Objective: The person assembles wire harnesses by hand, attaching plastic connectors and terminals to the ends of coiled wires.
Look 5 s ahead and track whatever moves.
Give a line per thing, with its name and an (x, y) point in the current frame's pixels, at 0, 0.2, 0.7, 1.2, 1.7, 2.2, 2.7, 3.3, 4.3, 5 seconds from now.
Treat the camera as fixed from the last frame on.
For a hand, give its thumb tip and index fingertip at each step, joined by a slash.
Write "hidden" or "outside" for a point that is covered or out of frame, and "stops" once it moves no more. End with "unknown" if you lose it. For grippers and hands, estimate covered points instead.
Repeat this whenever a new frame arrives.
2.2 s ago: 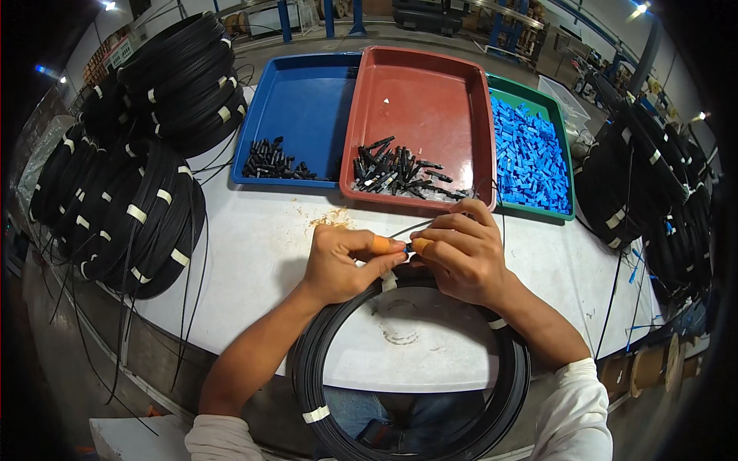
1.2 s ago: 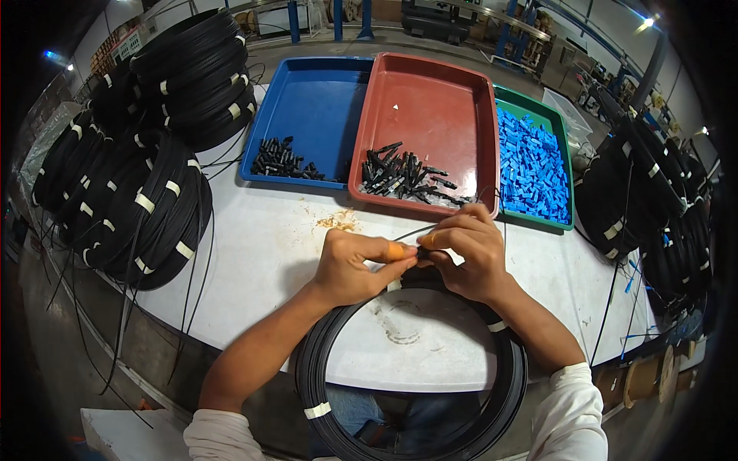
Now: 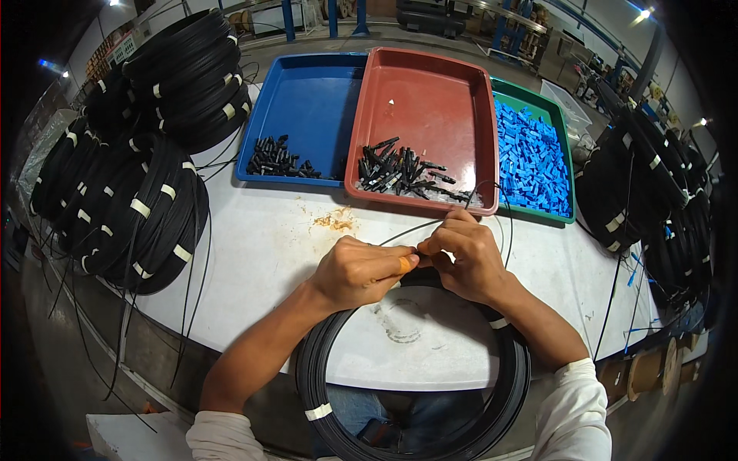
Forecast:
blue and black cable connector: (419, 254) (419, 244) (418, 248) (418, 245) (418, 241) (419, 246) (417, 255) (416, 253) (418, 247) (404, 244)
left hand: (407, 264)/(408, 260) (408, 256)/(406, 250) (409, 256)/(408, 249) (408, 256)/(407, 247) (406, 251)/(405, 244) (408, 257)/(405, 250) (404, 262)/(408, 251) (403, 264)/(405, 255) (406, 260)/(407, 252) (396, 252)/(397, 247)
right hand: (432, 254)/(430, 250) (430, 245)/(433, 245) (428, 251)/(430, 246) (431, 243)/(435, 243) (427, 247)/(433, 238) (434, 242)/(437, 246) (432, 253)/(430, 252) (429, 256)/(426, 250) (431, 251)/(429, 247) (423, 243)/(419, 238)

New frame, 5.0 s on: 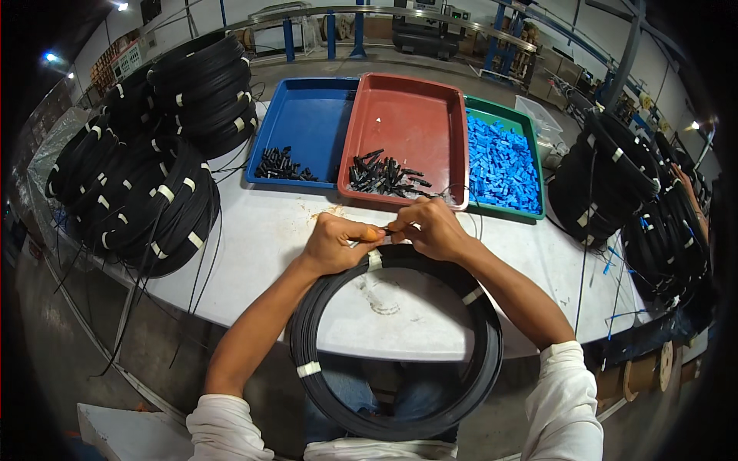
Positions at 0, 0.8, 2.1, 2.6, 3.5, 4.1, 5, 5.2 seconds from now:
taped black cable coil: (394, 342) (396, 338) (417, 341) (544, 410) (512, 375) (603, 328) (629, 299) (627, 293)
blue and black cable connector: (384, 232) (317, 221) (294, 235) (294, 240) (365, 218) (576, 235) hidden hidden
left hand: (377, 239)/(378, 234) (313, 243)/(316, 218) (355, 373)/(382, 365) (393, 387)/(392, 355) (423, 392)/(399, 316) (531, 315)/(546, 256) (569, 281)/(581, 243) (567, 274)/(582, 244)
right hand: (400, 232)/(396, 226) (378, 437)/(364, 384) (366, 448)/(328, 398) (606, 420)/(618, 356) (547, 380)/(553, 359) (589, 370)/(597, 360) (621, 330)/(629, 324) (617, 330)/(625, 325)

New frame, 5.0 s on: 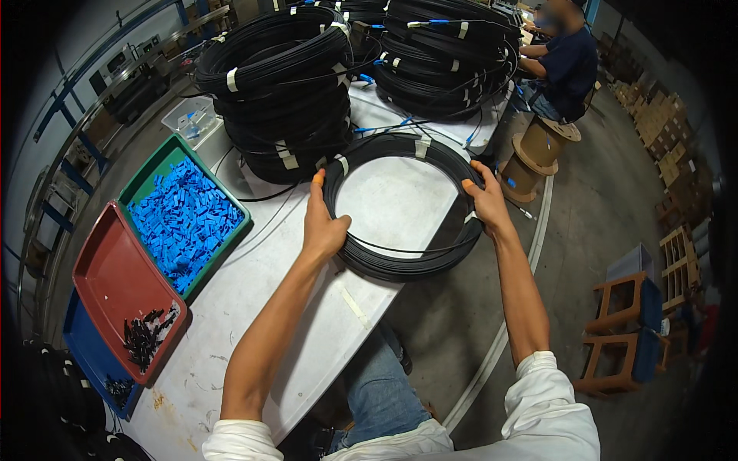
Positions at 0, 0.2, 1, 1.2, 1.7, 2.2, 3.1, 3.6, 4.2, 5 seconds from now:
taped black cable coil: (404, 207) (399, 207) (399, 204) (400, 204) (401, 199) (397, 192) (404, 185) (383, 214) stops
left hand: (344, 221)/(323, 172) (337, 217)/(326, 170) (341, 213)/(340, 174) (342, 213)/(341, 173) (344, 212)/(340, 173) (343, 195)/(323, 171) (288, 241)/(280, 230) (277, 373)/(272, 358) unknown
right hand: (465, 182)/(470, 163) (459, 188)/(466, 170) (461, 186)/(469, 167) (461, 183)/(468, 165) (459, 175)/(465, 158) (455, 167)/(462, 154) (470, 175)/(476, 170) (407, 253)/(409, 230) (148, 457)/(143, 448) (102, 436)/(81, 419)

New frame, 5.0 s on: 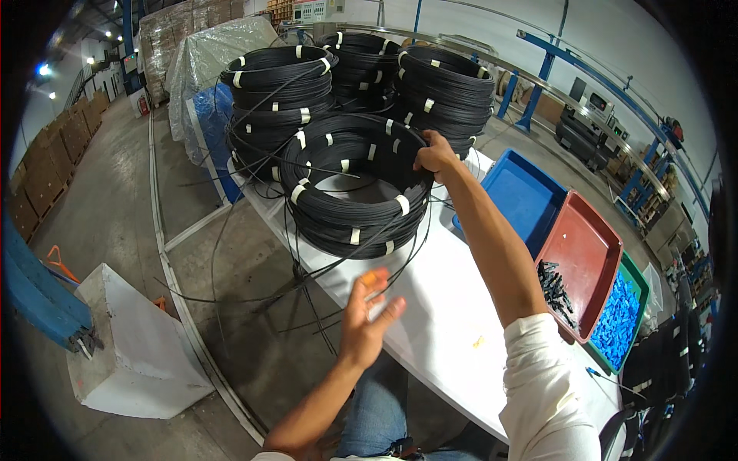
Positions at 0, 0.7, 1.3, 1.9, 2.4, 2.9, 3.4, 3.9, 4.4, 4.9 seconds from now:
taped black cable coil: (356, 168) (406, 256) (475, 427) (495, 437) (512, 407) (528, 408) (516, 414) (499, 410) (500, 397) (504, 389)
left hand: (403, 304)/(386, 276) (368, 290)/(300, 281) (421, 460)/(372, 408) (467, 418)/(467, 350) (499, 366)/(513, 305) (505, 363)/(524, 322) (496, 371)/(522, 341) (507, 358)/(533, 336) (516, 351)/(519, 331) (476, 224)/(476, 219)
right hand: (418, 165)/(423, 133) (477, 241)/(475, 236) (533, 396)/(538, 358) (538, 426)/(568, 393) (621, 341)/(630, 331) (692, 311)/(693, 307) (657, 292)/(658, 285) (544, 297)/(545, 290) (535, 311)/(535, 301) (531, 319)/(531, 309)

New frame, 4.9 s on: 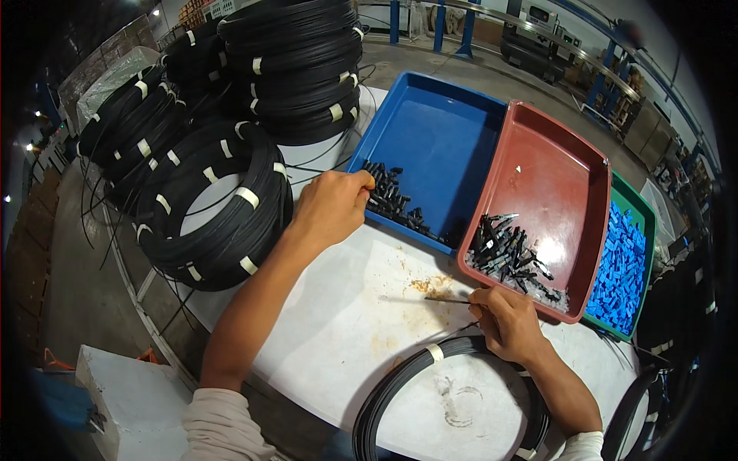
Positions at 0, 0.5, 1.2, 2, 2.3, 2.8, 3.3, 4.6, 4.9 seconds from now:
small black connector cap: hidden hidden (393, 180) (423, 226) (440, 271) (459, 301) hidden hidden hidden
small black connector cap: hidden hidden hidden hidden hidden hidden hidden (399, 176) (459, 230)
left hand: (366, 195)/(367, 188) (365, 168)/(382, 158) (390, 185)/(406, 172) (414, 227)/(420, 217) (438, 271)/(444, 260) (453, 304)/(458, 295) (380, 218)/(387, 214) (402, 183)/(414, 168) (455, 239)/(461, 204)
right hand: (481, 310)/(475, 300) (448, 294)/(435, 275) (435, 308)/(426, 287) (448, 286)/(443, 268) (473, 297)/(466, 284) (482, 310)/(478, 302) (464, 331)/(464, 318) (495, 330)/(495, 322) (512, 315)/(513, 308)

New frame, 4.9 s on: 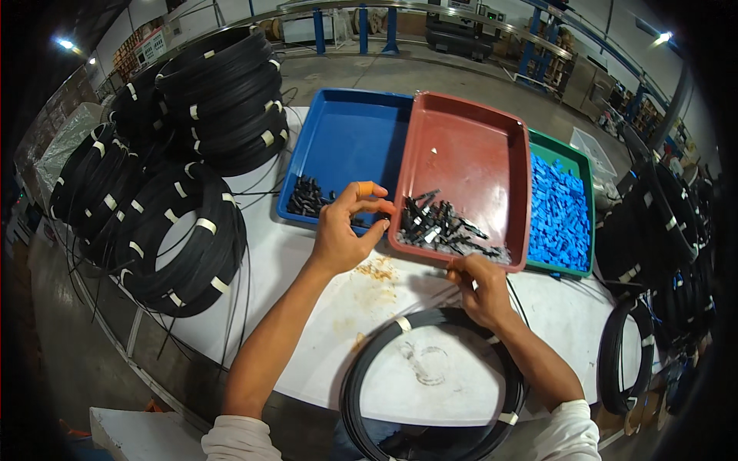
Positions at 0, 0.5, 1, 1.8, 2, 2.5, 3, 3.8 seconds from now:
taped black cable coil: (432, 391) (434, 389) (437, 380) (436, 385) (436, 385) (438, 385) (440, 378) (434, 383)
small black connector cap: (384, 216) (426, 262) (437, 279) (452, 291) (454, 288) hidden hidden hidden
long black connector body: hidden hidden hidden hidden hidden hidden (428, 197) (440, 236)
left hand: (383, 224)/(380, 193) (424, 267)/(424, 243) (434, 288)/(434, 264) (447, 299)/(451, 267) (437, 291)/(437, 260) (426, 296)/(418, 258) (404, 214)/(421, 212) (440, 251)/(445, 219)
right hand: (455, 278)/(453, 271) (469, 282)/(469, 272) (478, 288)/(473, 277) (470, 300)/(466, 288) (467, 297)/(463, 283) (449, 312)/(445, 300) (446, 321)/(445, 306) (451, 308)/(450, 296)

